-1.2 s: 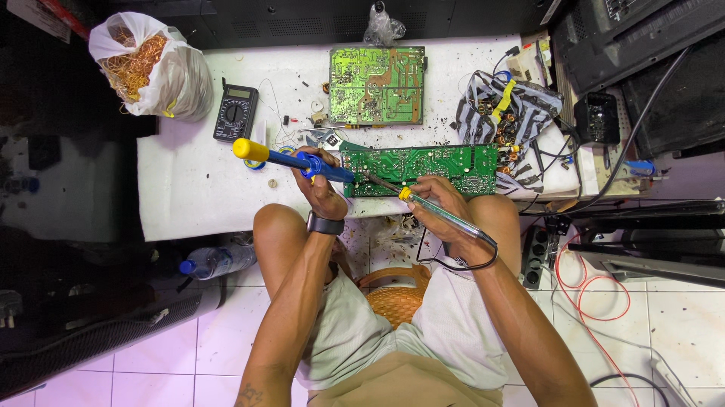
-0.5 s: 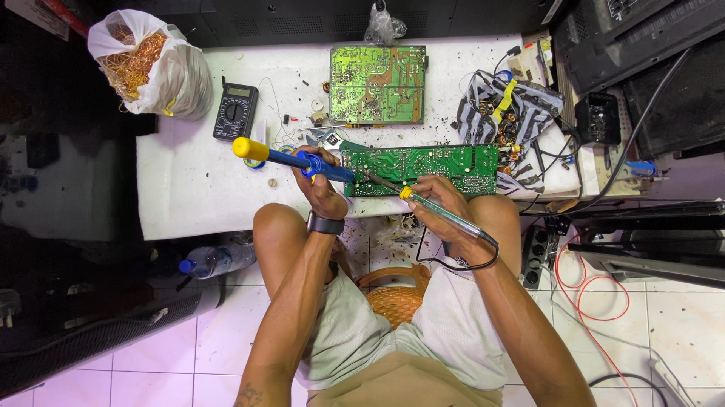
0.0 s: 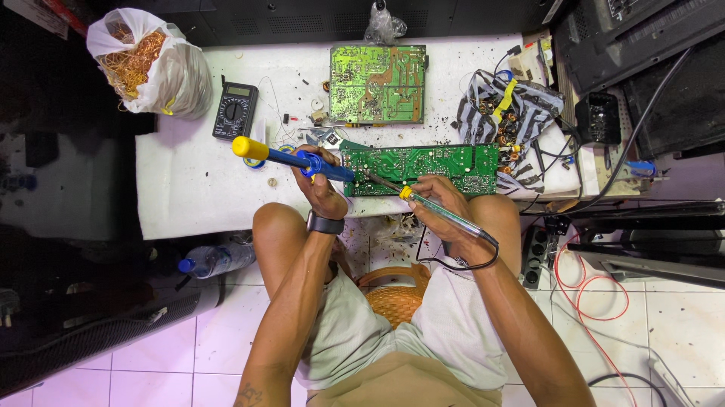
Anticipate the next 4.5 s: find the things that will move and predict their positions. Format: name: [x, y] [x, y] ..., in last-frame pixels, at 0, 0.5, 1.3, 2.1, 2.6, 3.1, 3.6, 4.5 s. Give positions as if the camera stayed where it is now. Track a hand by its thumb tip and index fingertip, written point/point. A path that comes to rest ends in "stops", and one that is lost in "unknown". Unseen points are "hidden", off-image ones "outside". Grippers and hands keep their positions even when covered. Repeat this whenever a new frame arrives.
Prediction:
blue and yellow desoldering pump: [304, 162] [303, 162] [299, 163] [345, 182] [256, 170] [275, 143] [303, 137] [300, 159]
soldering iron with yellow collar: [421, 201] [423, 201] [423, 200] [430, 197] [440, 199] [434, 187] [410, 178] [479, 216]
long green circuit board: [420, 170] [420, 170] [420, 170] [420, 170] [420, 170] [420, 170] [420, 170] [419, 193]
left hand: [320, 173]/[314, 150] [320, 174]/[314, 150] [314, 173]/[306, 145] [362, 197]/[350, 167] [268, 178]/[258, 154] [301, 158]/[252, 145] [334, 170]/[297, 141] [393, 222]/[361, 173]
right hand: [410, 205]/[415, 188] [411, 205]/[415, 187] [411, 204]/[416, 187] [419, 202]/[421, 189] [431, 197]/[432, 182] [421, 193]/[419, 179] [403, 196]/[398, 174] [458, 229]/[458, 219]

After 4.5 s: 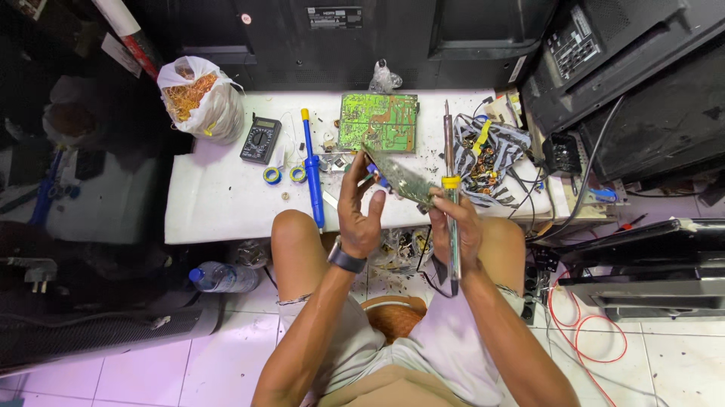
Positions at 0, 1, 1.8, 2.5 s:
soldering iron with yellow collar: [452, 198] [452, 248] [414, 279] [425, 250]
long green circuit board: [406, 183] [414, 248] [396, 254] [396, 248]
left hand: [382, 191]/[359, 153] [395, 219]/[380, 186] [341, 235]/[347, 226] [339, 228]/[350, 214]
right hand: [436, 210]/[436, 201] [437, 256]/[440, 248] [384, 298]/[395, 284] [380, 284]/[410, 245]

